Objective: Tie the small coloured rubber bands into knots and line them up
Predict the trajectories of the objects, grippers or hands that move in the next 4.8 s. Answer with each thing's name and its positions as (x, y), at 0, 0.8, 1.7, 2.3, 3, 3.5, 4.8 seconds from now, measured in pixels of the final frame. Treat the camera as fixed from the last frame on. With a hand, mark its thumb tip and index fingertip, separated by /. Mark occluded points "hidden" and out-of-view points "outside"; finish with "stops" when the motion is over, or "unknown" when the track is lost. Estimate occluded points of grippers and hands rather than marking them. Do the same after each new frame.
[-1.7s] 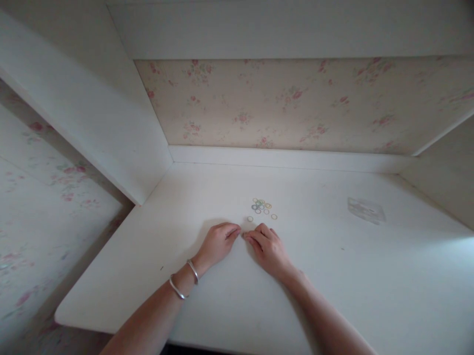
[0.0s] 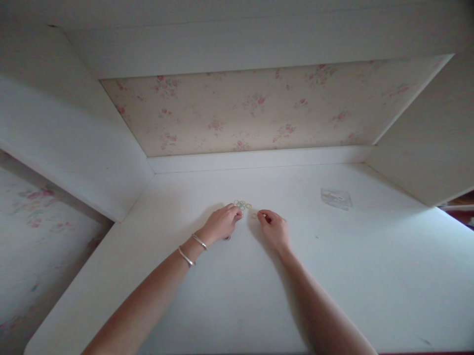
left hand: (240, 216)/(242, 218) (224, 239)/(228, 239) (216, 228)/(218, 230) (214, 228)/(217, 230) (214, 229)/(218, 230) (217, 231)/(220, 232) (230, 222)/(231, 226)
right hand: (261, 213)/(257, 214) (254, 217)/(252, 218) (248, 220)/(245, 221) (240, 214)/(241, 218) (241, 240)/(239, 241) (238, 239)/(237, 240) (250, 227)/(245, 229)

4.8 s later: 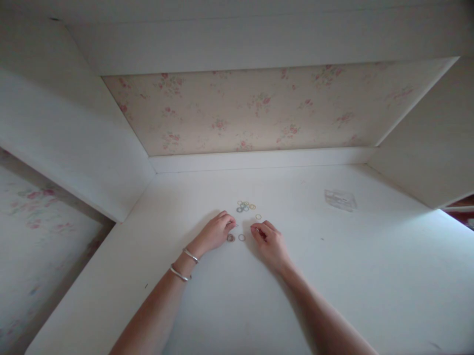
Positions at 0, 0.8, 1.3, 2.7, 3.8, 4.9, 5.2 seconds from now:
blue rubber band: hidden hidden hidden hidden hidden (245, 215) (244, 231)
left hand: (234, 223)/(235, 227) (226, 223)/(227, 224) (218, 223)/(220, 224) stops
right hand: (255, 229)/(250, 230) (250, 242)/(245, 234) (246, 241)/(239, 234) (244, 225)/(241, 223) (246, 239)/(241, 239) (249, 215)/(249, 218) (246, 231)/(244, 234)

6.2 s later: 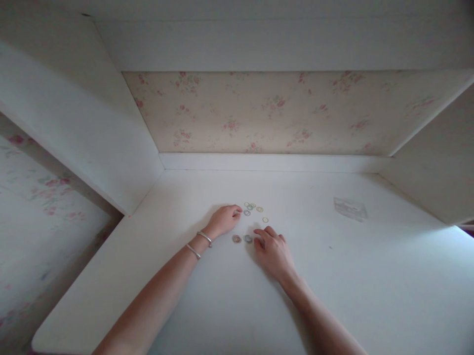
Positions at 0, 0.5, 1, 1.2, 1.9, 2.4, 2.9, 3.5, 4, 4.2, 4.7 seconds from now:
blue rubber band: (247, 213) (247, 213) (249, 217) (248, 217) (248, 221) (251, 223) (250, 227) (249, 237) (248, 238) (248, 238) hidden
left hand: (239, 214)/(242, 212) (247, 209)/(248, 210) (251, 216)/(250, 214) (249, 216)/(250, 217) (246, 218)/(249, 219) (249, 222)/(251, 221) (248, 229)/(249, 230) (247, 235)/(247, 240) (246, 224)/(247, 226) (233, 222)/(234, 223) (224, 224)/(225, 224)
right hand: (259, 239)/(253, 233) (257, 236)/(254, 232) (263, 236)/(252, 232) (255, 244)/(248, 233) (256, 237)/(250, 232) (254, 233)/(250, 228) (260, 228)/(257, 222) (261, 227)/(256, 226) (260, 228)/(255, 229) (262, 227)/(256, 230) (268, 227)/(265, 223)

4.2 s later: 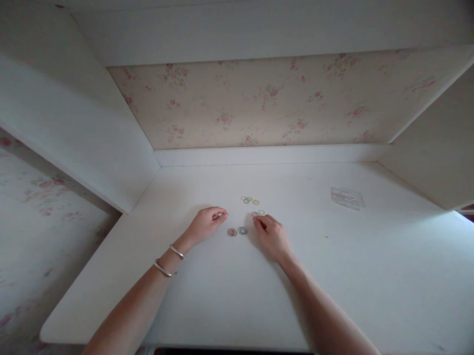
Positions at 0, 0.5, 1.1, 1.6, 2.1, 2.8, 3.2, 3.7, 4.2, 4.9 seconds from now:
yellow rubber band: (261, 212) (260, 214) (255, 221) (250, 231) stops
yellow rubber band: (256, 202) (256, 202) (256, 202) (256, 202) (256, 202) (258, 203) (249, 229) stops
yellow rubber band: hidden hidden hidden hidden hidden hidden (256, 202) (256, 202) (258, 201) (251, 213)
left hand: (227, 216)/(229, 216) (220, 217)/(221, 218) (220, 220)/(223, 220) (220, 219)/(223, 220) (220, 220)/(223, 221) (220, 221)/(223, 221) (220, 220)/(223, 221) (224, 217)/(226, 219) (256, 203)/(256, 203) (249, 213)/(248, 216)
right hand: (257, 220)/(252, 222) (264, 219)/(261, 216) (257, 222)/(254, 224) (252, 231)/(250, 235) (262, 207)/(259, 207) (261, 204)/(260, 207) (255, 230)/(251, 233) (253, 232)/(251, 234) (266, 219)/(262, 223) (267, 218)/(263, 221)

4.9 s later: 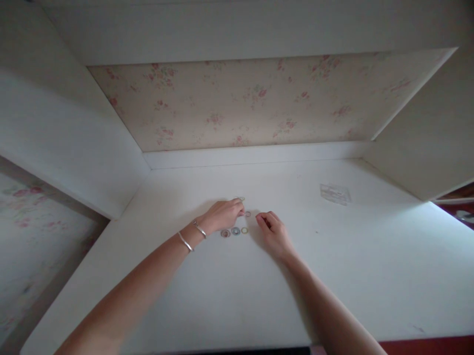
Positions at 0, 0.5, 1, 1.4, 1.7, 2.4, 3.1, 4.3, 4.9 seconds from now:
yellow rubber band: (244, 213) (245, 229) (244, 230) (244, 231) (244, 231) (245, 232) (245, 232) hidden hidden
yellow rubber band: hidden hidden hidden (241, 199) (241, 199) (241, 199) (240, 199) (242, 231) (242, 232)
left hand: (242, 214)/(241, 217) (238, 227)/(245, 231) (238, 215)/(240, 219) (211, 218)/(213, 220) stops
right hand: (260, 217)/(256, 220) (259, 218)/(255, 221) (254, 223)/(252, 222) (244, 234)/(243, 228) (245, 234)/(243, 230) (246, 228)/(245, 224) (244, 198)/(243, 199) (249, 233)/(247, 235) (247, 234)/(244, 235)

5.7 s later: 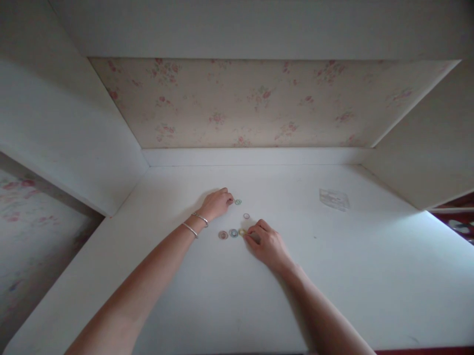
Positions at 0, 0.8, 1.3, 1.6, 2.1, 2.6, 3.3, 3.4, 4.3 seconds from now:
yellow rubber band: (232, 199) (243, 229) (243, 231) (242, 231) (242, 231) (242, 231) (242, 231) (242, 231) hidden
pink rubber band: (247, 216) (247, 216) (247, 216) (247, 216) (247, 216) (246, 216) (250, 230) (250, 230) (234, 233)
left hand: (232, 201)/(233, 203) (241, 228)/(241, 231) (242, 231)/(242, 233) (241, 225)/(240, 229) (209, 223)/(209, 223) stops
right hand: (248, 235)/(247, 235) (252, 228)/(252, 231) (253, 227)/(252, 229) (253, 227)/(253, 230) (252, 218)/(250, 218) (248, 215)/(248, 219) (252, 232)/(250, 234) (252, 232)/(251, 234) (238, 236)/(236, 237)

